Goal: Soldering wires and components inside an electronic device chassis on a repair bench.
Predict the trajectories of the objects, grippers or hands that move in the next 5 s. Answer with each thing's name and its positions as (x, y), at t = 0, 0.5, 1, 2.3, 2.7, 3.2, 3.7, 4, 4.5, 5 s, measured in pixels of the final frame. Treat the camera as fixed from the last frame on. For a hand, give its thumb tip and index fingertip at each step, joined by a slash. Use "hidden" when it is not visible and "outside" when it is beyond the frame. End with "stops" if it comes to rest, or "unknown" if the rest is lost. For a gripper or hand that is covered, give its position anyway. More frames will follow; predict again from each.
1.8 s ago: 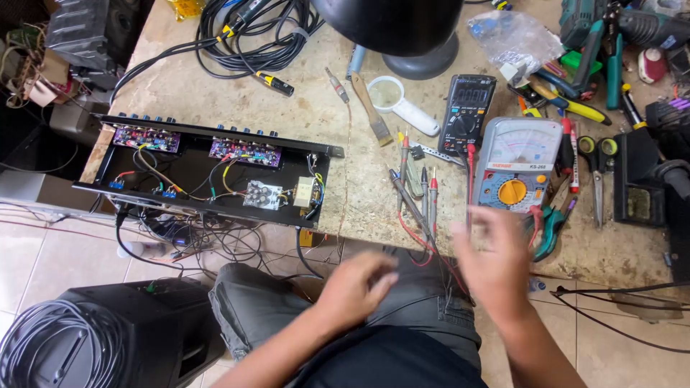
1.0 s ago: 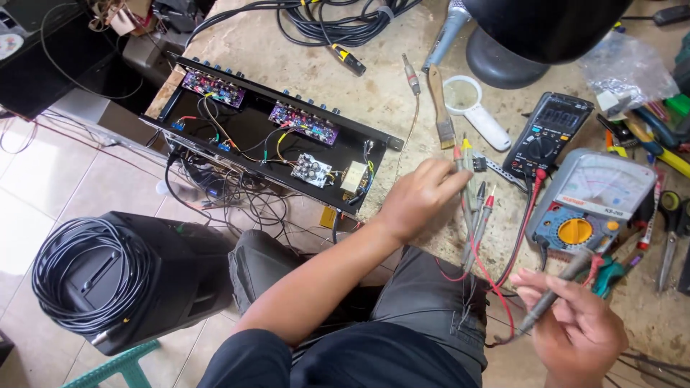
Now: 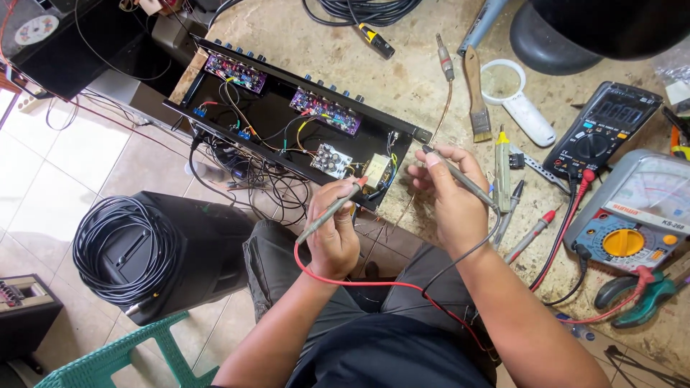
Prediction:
grey test probe with red lead: (330, 211) (348, 193) (356, 193) (352, 196) (355, 194) (355, 196) (351, 197) (351, 196) (350, 197) (387, 139)
grey test probe with black lead: (459, 177) (455, 172) (446, 163) (440, 163) (441, 163) (452, 170) (425, 142) (425, 139) (428, 132) (449, 144)
left hand: (347, 203)/(353, 189) (365, 189)/(369, 181) (370, 187)/(372, 180) (364, 192)/(368, 185) (367, 191)/(370, 187) (368, 190)/(372, 185) (365, 191)/(368, 186) (363, 191)/(367, 185) (362, 193)/(367, 186) (388, 163)/(372, 163)
right hand: (431, 157)/(435, 149) (423, 152)/(420, 154) (413, 143)/(411, 145) (408, 142)/(408, 142) (410, 143)/(409, 143) (421, 145)/(419, 145) (395, 132)/(400, 133) (394, 132)/(397, 137) (394, 126)/(394, 131) (408, 134)/(410, 138)

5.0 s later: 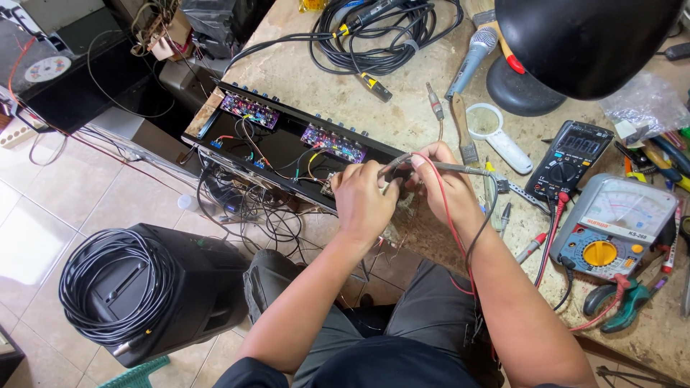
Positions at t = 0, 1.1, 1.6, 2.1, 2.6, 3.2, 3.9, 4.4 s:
grey test probe with red lead: (392, 165) (376, 197) (366, 218) (364, 218) (364, 219) (365, 215) stops
grey test probe with black lead: (450, 167) (455, 195) (457, 199) (449, 191) (445, 186) (451, 198) (454, 199) (455, 202)
left hand: (394, 186)/(381, 185) (381, 177)/(380, 189) (391, 212)/(377, 211) (388, 212)/(376, 211) (388, 211)/(375, 212) (386, 209)/(375, 209) (388, 208)/(376, 208) (391, 206)/(380, 208)
right hand: (414, 159)/(414, 163) (430, 177)/(429, 177) (431, 178)/(431, 178) (423, 171)/(421, 172) (417, 168)/(419, 168) (428, 179)/(429, 175) stops

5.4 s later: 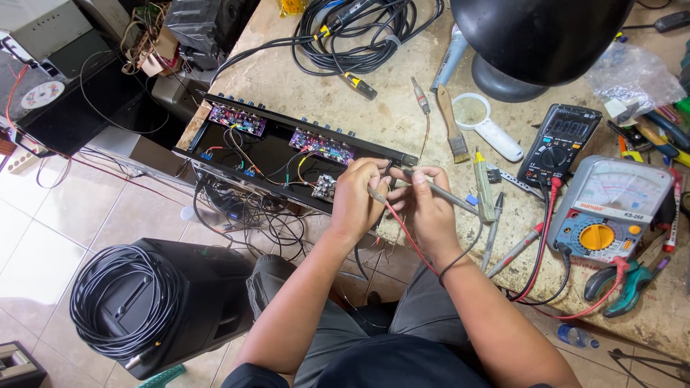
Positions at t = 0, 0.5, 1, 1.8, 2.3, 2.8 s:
grey test probe with red lead: (376, 194) (378, 194) (347, 214) (354, 211) (356, 211) (341, 260)
left hand: (386, 180)/(371, 193) (388, 178)/(375, 191) (355, 171)/(354, 180) (376, 206)/(371, 200) (377, 205)/(373, 200) (360, 234)/(362, 223)

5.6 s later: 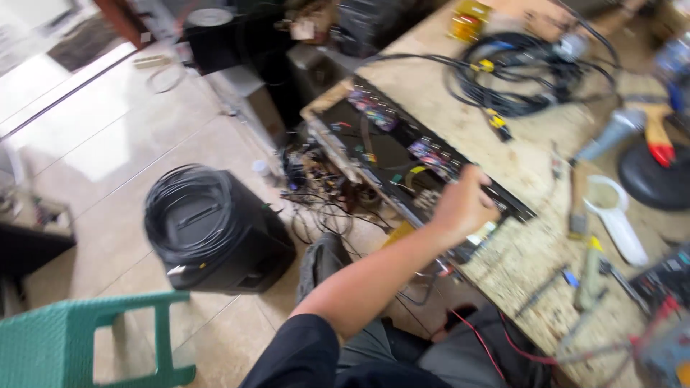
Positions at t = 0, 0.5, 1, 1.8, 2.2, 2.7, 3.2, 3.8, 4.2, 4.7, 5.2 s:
soldering iron: hidden outside (574, 296) (555, 283) (554, 282) (553, 282) (554, 283) (567, 295) (580, 305) (584, 308) (587, 309)
left hand: (492, 213)/(487, 187) (492, 209)/(480, 194) (491, 213)/(475, 191) stops

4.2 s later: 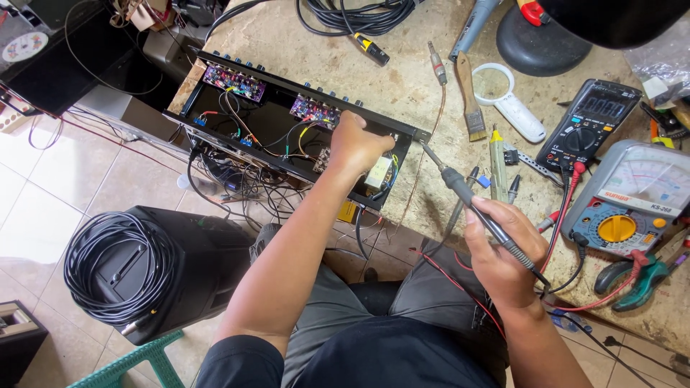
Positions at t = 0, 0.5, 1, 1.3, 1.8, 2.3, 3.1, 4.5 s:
soldering iron: (479, 212) (482, 214) (484, 214) (484, 211) (485, 215) (486, 210) (459, 194) (454, 190)
right hand: (471, 209)/(474, 203) (474, 208)/(477, 204) (476, 210)/(480, 204) (478, 209)/(481, 204) (478, 210)/(482, 204) (480, 207)/(483, 201) (452, 196)/(452, 187) (447, 191)/(449, 181)

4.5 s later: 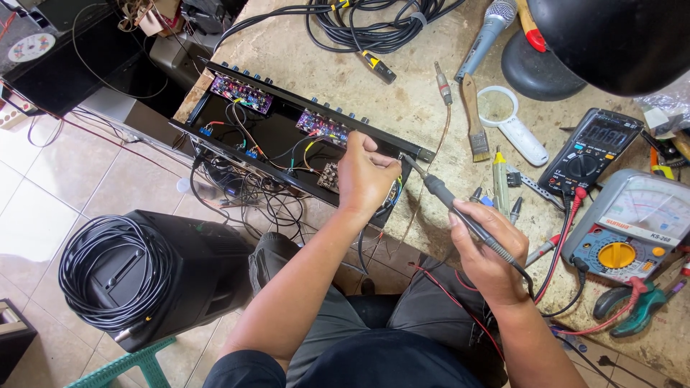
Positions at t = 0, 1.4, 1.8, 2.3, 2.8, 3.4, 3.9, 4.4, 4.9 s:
soldering iron: (460, 213) (619, 261) outside (614, 273) (464, 151) (446, 133) (445, 179) (617, 282) (612, 281)
open black chassis with circuit boards: (299, 140) (299, 140) (299, 140) (299, 140) (294, 146) (289, 151) (309, 135) (315, 133) (315, 133)
small blue component: (486, 202) (486, 202) (486, 202) (486, 202) (486, 202) (486, 202) (486, 202) (486, 202) (470, 217)
left hand: (397, 166)/(375, 150) (397, 164)/(375, 151) (397, 165)/(377, 150) (401, 165)/(384, 152) (403, 164)/(389, 151) (274, 175)/(243, 164) (283, 144)/(257, 131) (481, 211)/(478, 193) (478, 200)/(480, 199)
right hand: (454, 214)/(455, 205) (615, 275)/(634, 266) outside (611, 292)/(630, 279) (440, 167)/(445, 154) (424, 155)/(429, 144) (415, 205)/(424, 196) (576, 296)/(591, 297) (575, 300)/(594, 301)

